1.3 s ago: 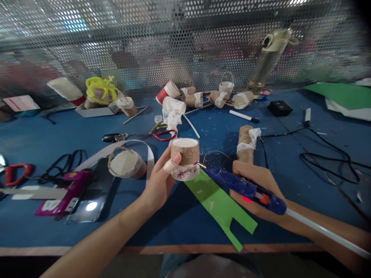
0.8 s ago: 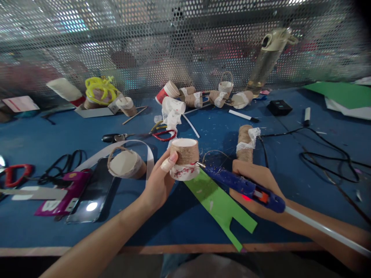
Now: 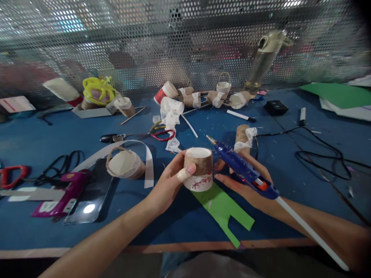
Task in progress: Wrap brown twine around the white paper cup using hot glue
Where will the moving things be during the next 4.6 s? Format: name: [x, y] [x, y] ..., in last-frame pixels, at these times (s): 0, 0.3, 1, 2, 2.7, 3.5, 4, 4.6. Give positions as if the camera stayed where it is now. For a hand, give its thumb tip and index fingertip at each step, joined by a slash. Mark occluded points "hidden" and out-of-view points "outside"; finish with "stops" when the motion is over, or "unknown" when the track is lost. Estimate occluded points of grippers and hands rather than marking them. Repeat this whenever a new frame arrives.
left hand: [196, 165]/[199, 155] [193, 162]/[197, 153] [193, 159]/[194, 152] [193, 160]/[191, 153] [194, 161]/[194, 156] [196, 164]/[198, 158] [198, 168]/[202, 159] [198, 164]/[202, 158]
right hand: [218, 179]/[225, 171] [219, 179]/[227, 173] [219, 178]/[229, 174] [219, 172]/[234, 173] [218, 172]/[231, 171] [217, 171]/[230, 169] [218, 176]/[231, 173] [216, 180]/[222, 175]

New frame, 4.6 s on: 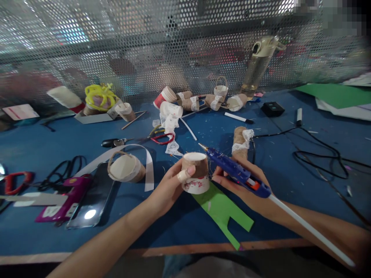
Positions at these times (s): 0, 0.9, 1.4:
twine-wrapped white paper cup: [196, 173] [183, 163] [182, 162]
blue hot glue gun: [235, 171] [240, 186] [239, 187]
brown twine strand: [212, 176] [212, 155] [212, 155]
left hand: [196, 167]/[201, 161] [173, 154]/[185, 147] [174, 156]/[183, 146]
right hand: [215, 182]/[220, 177] [225, 187]/[237, 191] [227, 187]/[242, 189]

